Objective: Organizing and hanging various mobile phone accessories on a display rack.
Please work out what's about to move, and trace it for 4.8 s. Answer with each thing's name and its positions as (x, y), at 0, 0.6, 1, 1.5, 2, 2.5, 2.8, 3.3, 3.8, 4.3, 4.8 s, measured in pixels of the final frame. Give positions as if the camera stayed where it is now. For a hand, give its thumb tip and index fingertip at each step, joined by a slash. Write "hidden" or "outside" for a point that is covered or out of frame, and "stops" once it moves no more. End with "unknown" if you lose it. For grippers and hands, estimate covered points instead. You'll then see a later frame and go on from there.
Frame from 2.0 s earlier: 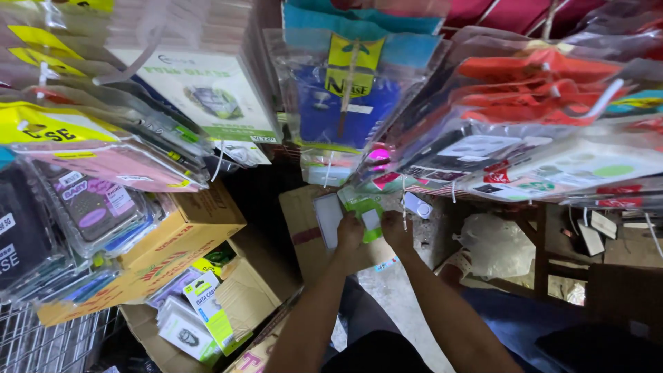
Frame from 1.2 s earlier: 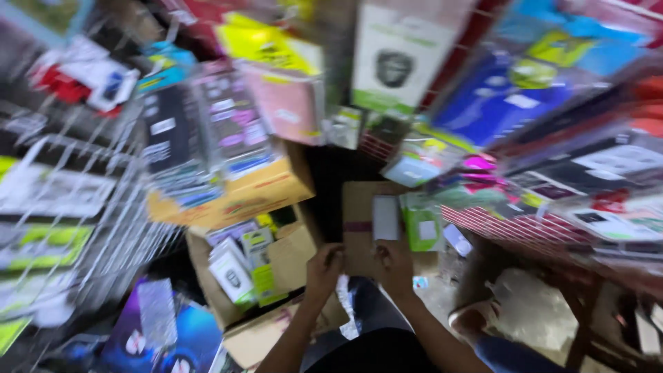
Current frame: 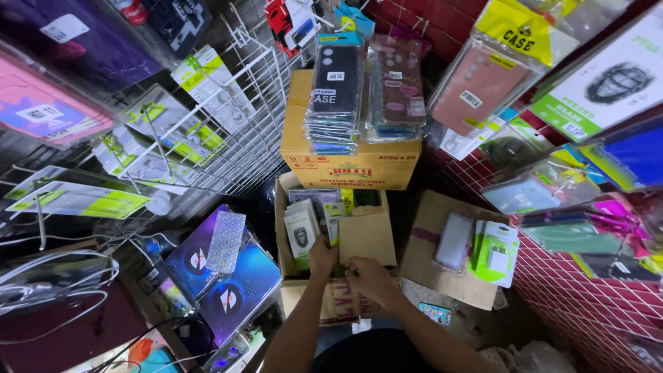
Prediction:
yellow-green data cable pack: (334, 226) (323, 229) (345, 219) (441, 226) (455, 250) (471, 253) (459, 260) (447, 249) (450, 244) (448, 244) (460, 244)
left hand: (334, 247)/(326, 242) (316, 242)/(311, 240) (335, 232)/(330, 229) (415, 248)/(424, 231) (439, 252)/(446, 242) (458, 319)/(476, 278) (448, 307)/(472, 274) (459, 269)/(451, 225) (427, 229)/(424, 196) (395, 181)/(397, 167) (451, 239)/(444, 228)
right hand: (347, 273)/(348, 265) (347, 246)/(349, 234) (357, 240)/(355, 234) (435, 268)/(440, 248) (478, 267)/(464, 243) (495, 262)/(449, 248) (487, 268)/(442, 252) (446, 278)/(439, 252) (438, 290)/(454, 253) (434, 282)/(456, 249) (470, 255)/(454, 235)

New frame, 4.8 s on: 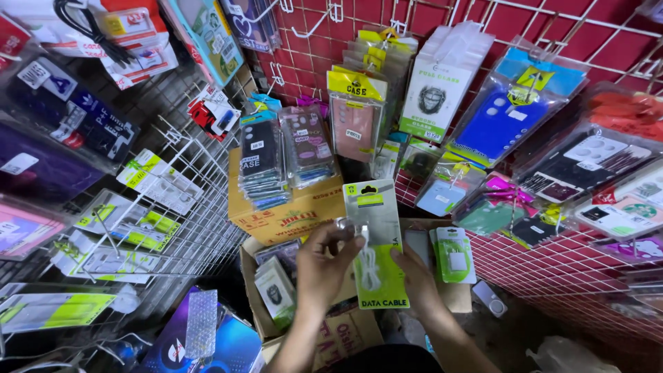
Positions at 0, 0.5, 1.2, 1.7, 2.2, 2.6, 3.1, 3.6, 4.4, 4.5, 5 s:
green pack with white charger: (455, 256) (455, 256) (455, 256) (455, 256) (455, 256) (455, 256) (455, 256) (441, 277) (439, 281) stops
yellow-green data cable pack: (376, 246) (374, 251) (430, 274) (435, 249) (431, 246) (431, 241) (429, 246) (432, 238) (438, 234) stops
left hand: (361, 243)/(353, 236) (367, 240)/(335, 210) (406, 286)/(402, 276) (409, 261)/(404, 256) (408, 260)/(399, 254) (409, 259)/(395, 249) (410, 263)/(397, 253) (413, 262)/(399, 251) (432, 316)/(424, 306) (432, 315)/(423, 302) (432, 311)/(425, 306)
right hand: (396, 253)/(382, 242) (377, 273)/(376, 244) (406, 303)/(409, 286) (453, 339)/(468, 331) (448, 346)/(459, 333) (439, 336)/(447, 320) (454, 315)/(467, 305) (436, 296)/(460, 288) (436, 296)/(465, 283) (437, 296)/(465, 283) (438, 295)/(459, 284)

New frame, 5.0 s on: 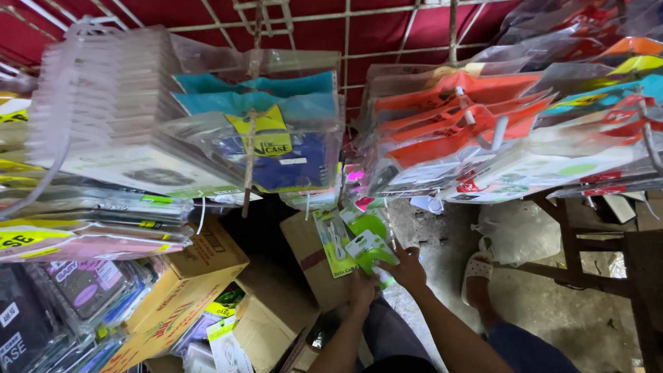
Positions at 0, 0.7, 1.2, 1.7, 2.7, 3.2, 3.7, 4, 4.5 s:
green pack with white charger: (373, 255) (374, 247) (378, 245) (368, 249) (308, 238) (314, 237) (315, 240) (315, 240) (298, 244)
white pack with round green panel: (366, 224) hidden hidden hidden (369, 234) stops
left hand: (378, 275)/(371, 273) (379, 267)/(375, 264) (375, 263)/(369, 261) (374, 260)/(362, 251) (316, 243)/(289, 238) (316, 242)/(296, 229) (318, 247)/(297, 233) (311, 244)/(288, 238) (289, 294)/(283, 284)
right hand: (375, 266)/(391, 240) (379, 257)/(384, 247) (387, 250)/(388, 248) (376, 254)/(380, 246) (379, 246)/(392, 225) (382, 250)/(394, 229) (382, 253)/(394, 232) (383, 254)/(394, 233) (353, 271)/(348, 259)

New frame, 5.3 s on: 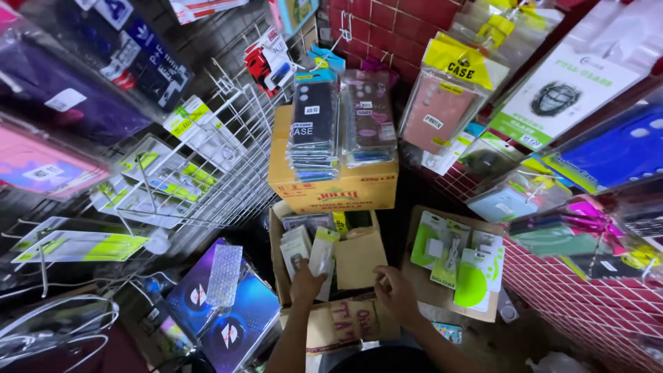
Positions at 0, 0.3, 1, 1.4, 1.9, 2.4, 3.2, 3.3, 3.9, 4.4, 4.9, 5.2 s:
white cable pack with lime stripe: (322, 262) (312, 261) (398, 253) (403, 252) (424, 258) (458, 280) (461, 287) (461, 289) (446, 288) (441, 288) (438, 288) (433, 282)
left hand: (326, 276)/(306, 262) (318, 272)/(309, 263) (405, 295)/(374, 251) (382, 276)/(396, 255) (409, 288)/(415, 259) (455, 348)/(470, 295) (465, 346)/(481, 293) (460, 343)/(481, 303) (461, 324)/(449, 270) (467, 299)/(446, 255) (466, 289)/(445, 247) (460, 275)/(438, 231)
right hand: (376, 286)/(376, 270) (364, 285)/(364, 269) (416, 270)/(410, 256) (426, 293)/(424, 274) (475, 296)/(456, 255) (501, 277)/(460, 259) (501, 289)/(461, 265) (504, 289)/(460, 267) (479, 288)/(440, 271) (473, 289)/(443, 269) (466, 289)/(426, 273) (445, 296)/(427, 279)

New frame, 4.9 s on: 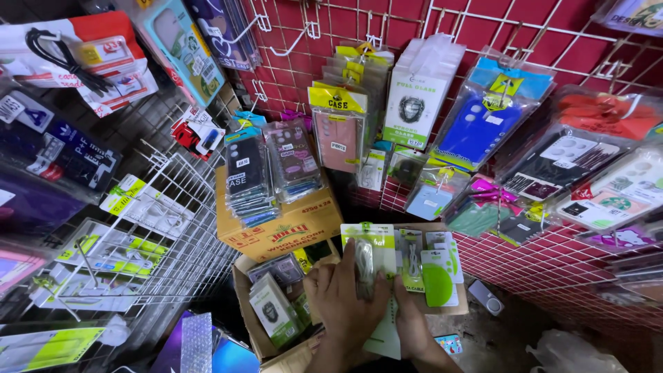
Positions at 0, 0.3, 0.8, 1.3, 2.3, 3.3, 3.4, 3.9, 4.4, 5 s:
white cable pack with lime stripe: (371, 284) (370, 282) (370, 262) (382, 260) (394, 296) (435, 278) (435, 277) (439, 273) (442, 277) (434, 271)
left hand: (380, 274)/(350, 242) (372, 263)/(341, 230) (350, 249)/(348, 236) (286, 224)/(295, 215) (396, 291)/(384, 269) (438, 283)/(420, 266) (437, 282)/(420, 265) (436, 282)/(422, 263) (406, 300)/(403, 290) (286, 317)/(268, 311)
right hand: (399, 279)/(365, 276) (391, 293)/(375, 284) (382, 300)/(371, 259) (391, 297)/(387, 251) (396, 307)/(400, 276) (441, 288)/(453, 273) (441, 285)/(452, 270) (442, 282)/(456, 267) (434, 280)/(439, 268) (337, 295)/(334, 287)

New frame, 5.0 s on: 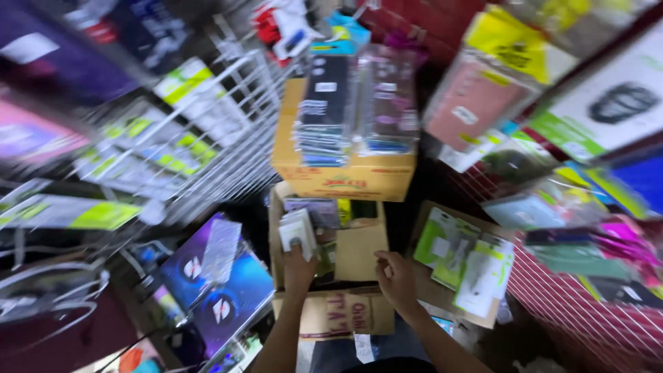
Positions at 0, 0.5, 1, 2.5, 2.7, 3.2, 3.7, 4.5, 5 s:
stack of glass screen protector packs: (298, 236) (298, 232) (297, 228) (302, 232) (305, 240) (356, 231) (455, 255) (474, 273) (486, 294)
left hand: (315, 256)/(299, 243) (321, 250)/(294, 242) (321, 242)/(287, 229) (321, 240)/(281, 218) (325, 249)/(285, 218) (367, 244)/(329, 213) (437, 279)/(427, 238) (419, 250)/(424, 224) (439, 235)/(492, 273)
right hand: (377, 263)/(377, 253) (346, 274)/(345, 264) (356, 274)/(355, 261) (356, 268)/(358, 250) (339, 244)/(335, 235) (378, 245)/(364, 228) (460, 290)/(451, 250) (480, 311)/(477, 264) (492, 330)/(504, 273)

